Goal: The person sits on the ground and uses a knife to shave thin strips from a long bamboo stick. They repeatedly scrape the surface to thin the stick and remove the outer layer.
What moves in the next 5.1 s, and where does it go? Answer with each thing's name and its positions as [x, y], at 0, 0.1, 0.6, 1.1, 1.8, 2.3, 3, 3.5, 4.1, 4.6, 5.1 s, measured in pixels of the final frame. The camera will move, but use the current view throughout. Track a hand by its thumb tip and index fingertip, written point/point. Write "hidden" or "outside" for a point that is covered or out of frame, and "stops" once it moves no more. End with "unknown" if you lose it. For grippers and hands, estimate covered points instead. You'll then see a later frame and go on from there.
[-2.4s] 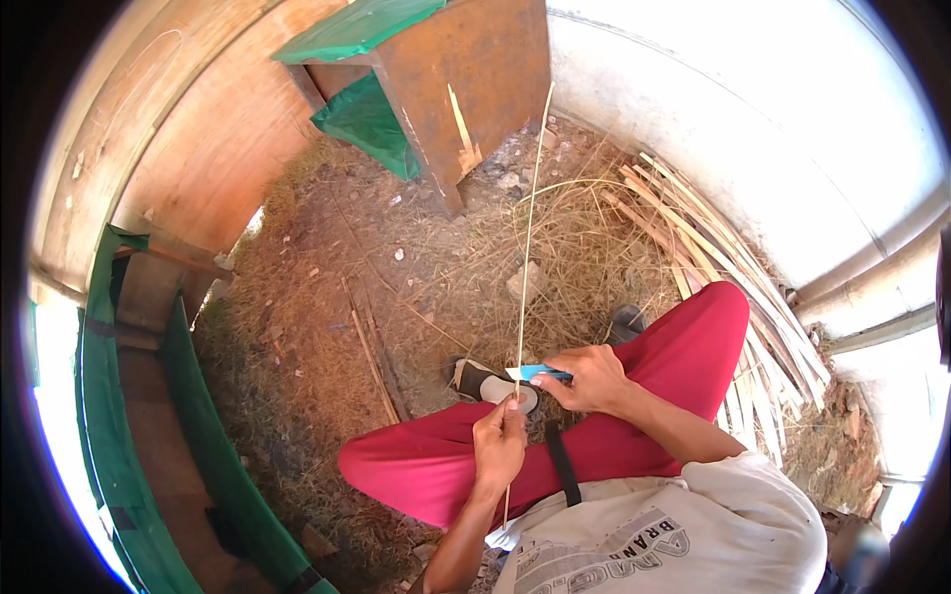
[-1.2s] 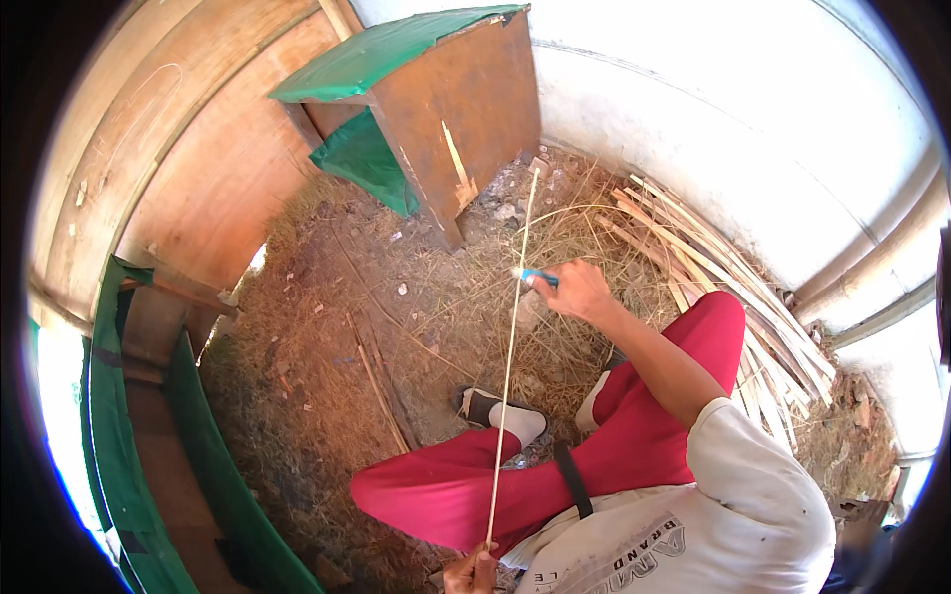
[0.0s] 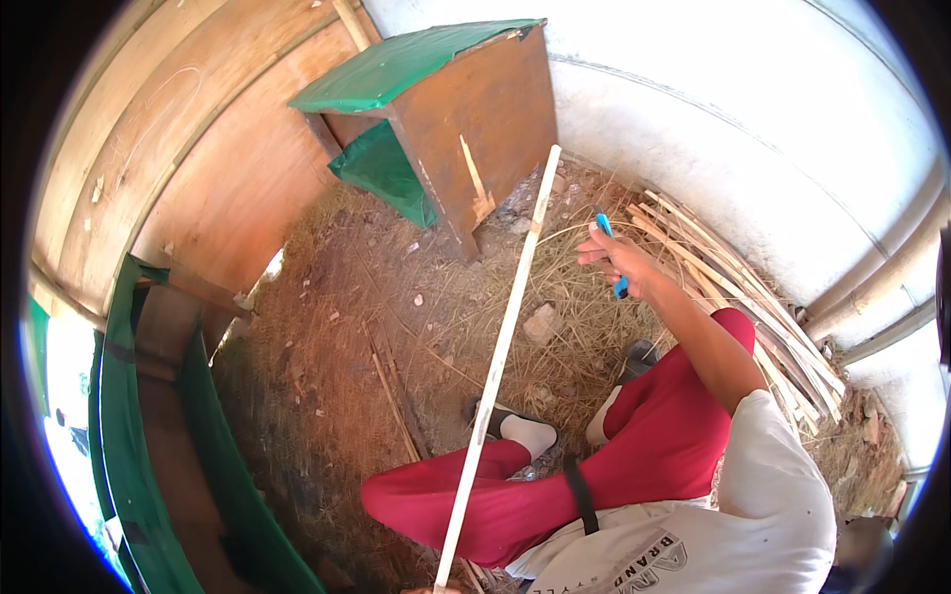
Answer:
blue utility knife: [611, 252] [612, 244] [635, 220] [644, 229] [702, 251] [707, 249] [717, 260] [730, 255] [777, 346] [773, 369] [780, 338]
thin pale bamboo strip: [499, 356] [504, 346] [540, 354] [501, 377] [517, 358] [518, 342] [363, 411] [402, 430] [405, 417] stops
left hand: [429, 591]/[451, 590] [426, 581]/[449, 580] [421, 587]/[435, 583] [360, 539]/[348, 531] [382, 429]/[369, 422] [373, 424]/[364, 419] [379, 535]/[381, 534] [419, 517]/[429, 507] [366, 512]/[381, 491] [453, 515]/[418, 495] [341, 496]/[333, 495]
right hand: [590, 228]/[583, 253] [595, 218]/[580, 240] [615, 198]/[613, 204] [628, 204]/[618, 213] [699, 223]/[696, 235] [699, 224]/[696, 235] [714, 226]/[708, 240] [731, 224]/[728, 250] [780, 324]/[766, 334] [763, 358]/[760, 363] [766, 337]/[767, 342]

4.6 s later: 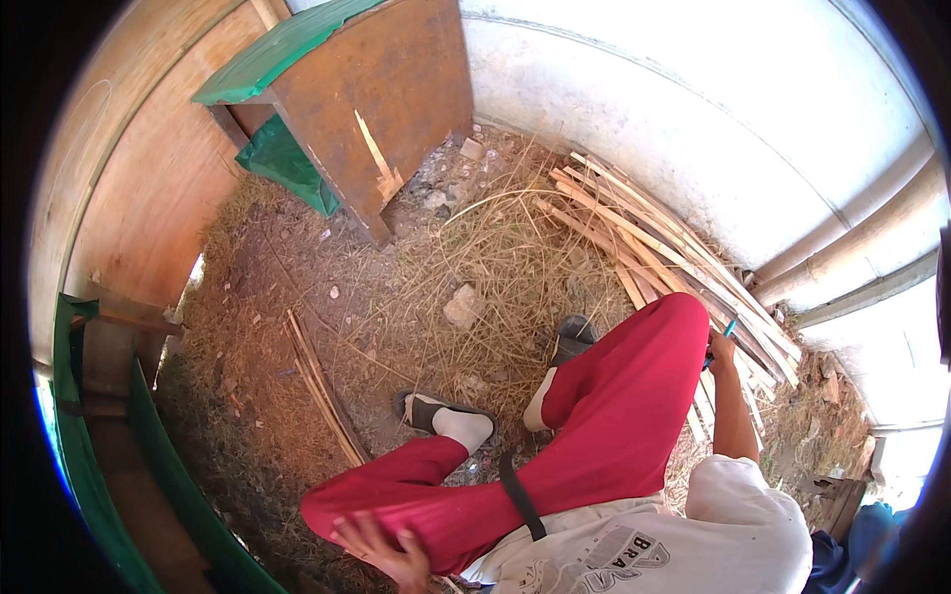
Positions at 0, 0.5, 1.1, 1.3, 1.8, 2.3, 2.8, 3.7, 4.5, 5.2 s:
blue utility knife: [724, 337] [729, 304] [710, 273] [711, 271] [718, 265] [735, 214] [773, 206] [811, 107] [641, 255] [530, 330]
bamboo strip with gray outer skin: [713, 264] [713, 264] [713, 264] [709, 257] [716, 258] [751, 220] [747, 182] [801, 89] [575, 301] [438, 423]
left hand: [397, 526]/[358, 510] [290, 516]/[283, 514] [301, 514]/[295, 509] [302, 510]/[296, 505] [302, 513]/[295, 507] [305, 510]/[300, 503] [310, 512]/[305, 503] [311, 509]/[304, 500] [316, 507]/[302, 501] [413, 400]/[387, 367]
right hand: [712, 326]/[709, 331] [713, 303]/[715, 309] [708, 277]/[709, 271] [710, 276]/[715, 265] [710, 272]/[715, 267] [746, 216]/[740, 206] [774, 204]/[774, 193] [787, 101]/[797, 99] [643, 262]/[641, 250] [542, 329]/[519, 317]

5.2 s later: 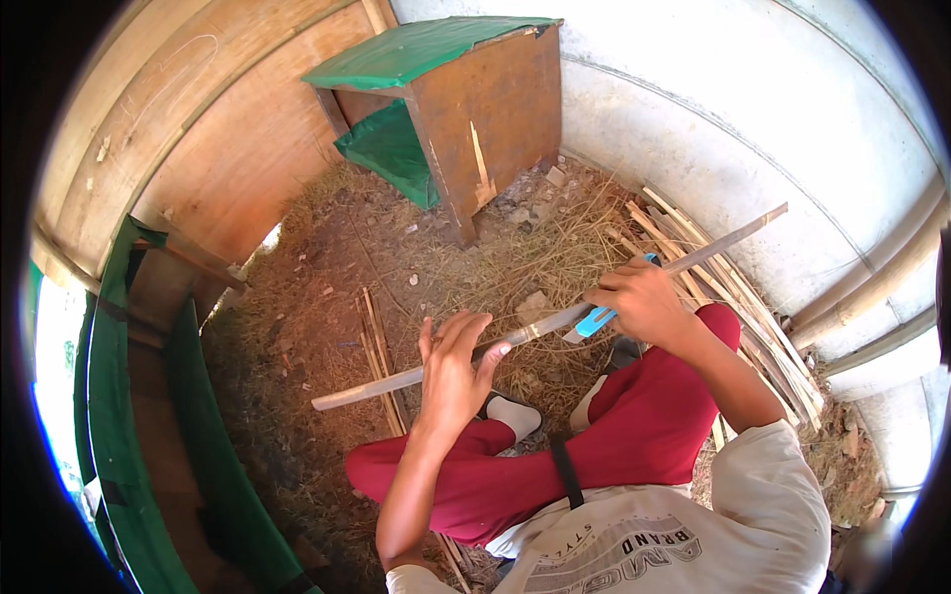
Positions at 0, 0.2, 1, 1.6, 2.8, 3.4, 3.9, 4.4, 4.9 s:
blue utility knife: [603, 312] [594, 316] [563, 328] [629, 265] [564, 300] [568, 298] [573, 299] [588, 292] [588, 291]
bamboo strip with gray outer skin: [562, 318] [558, 320] [543, 330] [505, 322] [529, 340] [540, 317] [546, 317] stops
left hand: [504, 349]/[488, 320] [504, 343]/[500, 331] [475, 344]/[455, 319] [456, 396]/[444, 375] [470, 413]/[480, 410] [513, 397]/[500, 384] [503, 399]/[506, 397] [483, 379]/[495, 379] [485, 398]/[477, 390]
right hand: [612, 313]/[597, 299] [599, 315]/[584, 303] [576, 327]/[558, 318] [599, 259]/[609, 286] [539, 308]/[541, 319] [542, 302]/[545, 317] [546, 306]/[551, 321] [559, 288]/[567, 303] [560, 290]/[569, 302]

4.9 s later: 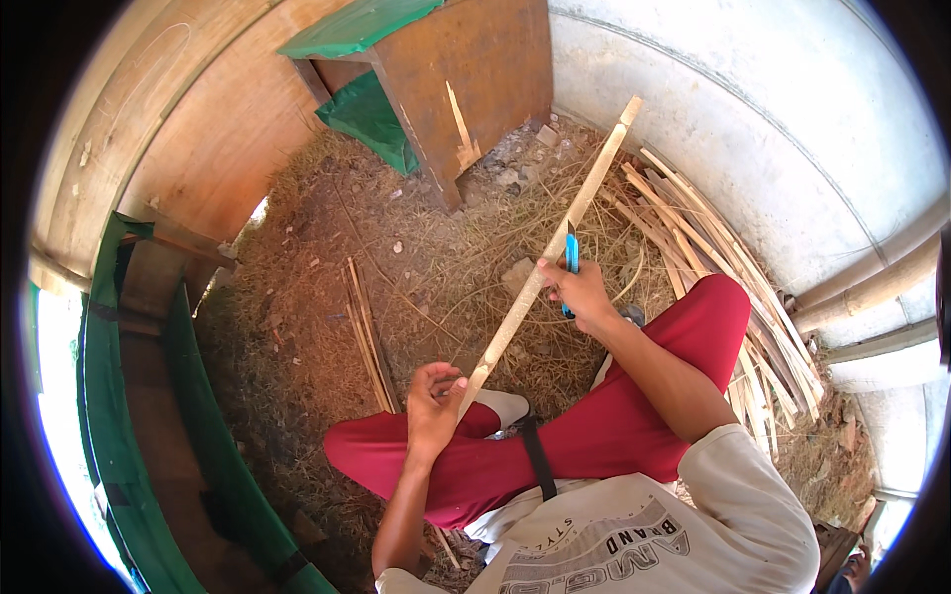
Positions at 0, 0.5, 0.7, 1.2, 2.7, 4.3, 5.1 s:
blue utility knife: [572, 264] [640, 232] [634, 238] [574, 258] [512, 317] [537, 281] [561, 248]
bamboo strip with gray outer skin: [532, 290] [568, 270] [549, 256] [494, 263] [480, 329] [491, 386] [439, 399]
left hand: [459, 380]/[451, 370] [416, 433]/[426, 443] [510, 411]/[498, 400] [460, 267]/[468, 264] [473, 347]/[487, 350] [481, 412]/[490, 425] [427, 440]/[443, 453]
right hand: [541, 262]/[551, 276] [629, 202]/[623, 214] [624, 208]/[617, 221] [552, 238]/[545, 254] [512, 327]/[516, 310] [534, 287]/[545, 287] [556, 250]/[569, 261]

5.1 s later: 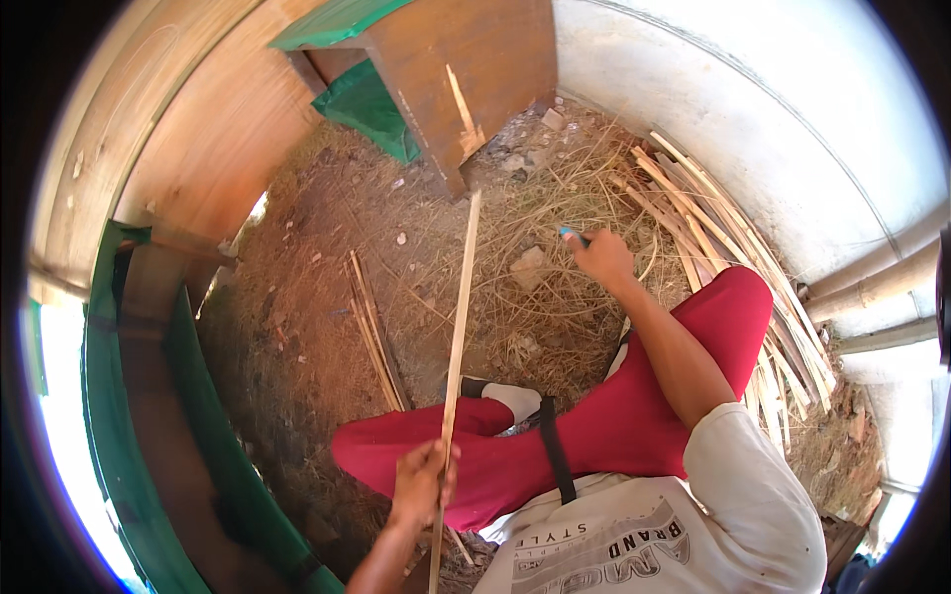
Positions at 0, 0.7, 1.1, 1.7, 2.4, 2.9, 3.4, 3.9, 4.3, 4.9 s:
blue utility knife: [574, 236] [543, 292] [530, 295] [522, 312] [549, 273] [581, 238] [533, 269] [514, 310] [510, 315] [505, 319]
bamboo strip with gray outer skin: [450, 401] [502, 349] [507, 347] [493, 352] [494, 412] [478, 431] [467, 353] [476, 331] [491, 341] [487, 353]
left hand: [439, 444]/[456, 457] [493, 360]/[504, 356] [496, 357]/[510, 363] [487, 356]/[498, 369] [481, 441]/[490, 458] [451, 481]/[467, 497] [466, 380]/[485, 378] [481, 351]/[495, 355] [492, 352]/[506, 373] [489, 365]/[502, 384]
right hand: [569, 238]/[582, 250] [518, 300]/[523, 312] [524, 301]/[530, 304] [522, 322]/[533, 309] [543, 278]/[552, 274] [577, 248]/[594, 258] [531, 274]/[541, 274] [511, 317]/[514, 310] [510, 326]/[518, 308] [506, 327]/[514, 312]

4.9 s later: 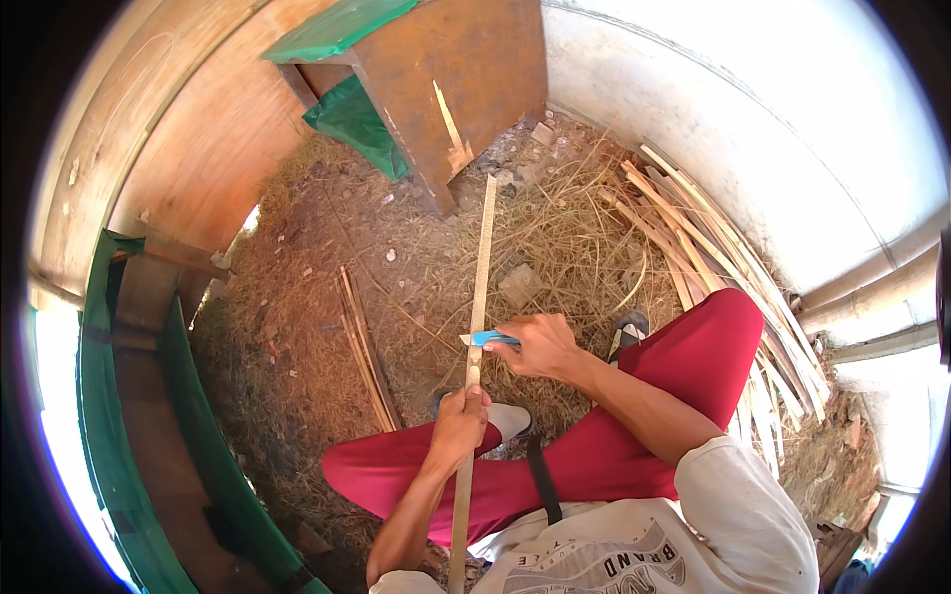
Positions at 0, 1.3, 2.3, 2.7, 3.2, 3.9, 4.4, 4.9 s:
blue utility knife: [490, 340] [527, 289] [503, 327] [504, 346] [502, 346] [527, 292] [568, 256] [561, 264]
bamboo strip with gray outer skin: [473, 374] [473, 442] [461, 387] [476, 374] [481, 376] [484, 421] [479, 451] [439, 410]
left hand: [474, 386]/[488, 405] [467, 480]/[477, 500] [462, 410]/[474, 430] [480, 384]/[486, 401] [484, 384]/[483, 397] [481, 453]/[480, 465] [459, 504]/[461, 516] [439, 449]/[454, 465]
right hand: [491, 349]/[499, 334] [524, 292]/[538, 293] [502, 335]/[515, 331] [501, 355]/[511, 353] [500, 356]/[511, 342] [526, 299]/[539, 299] [567, 260]/[584, 272] [559, 270]/[579, 278]

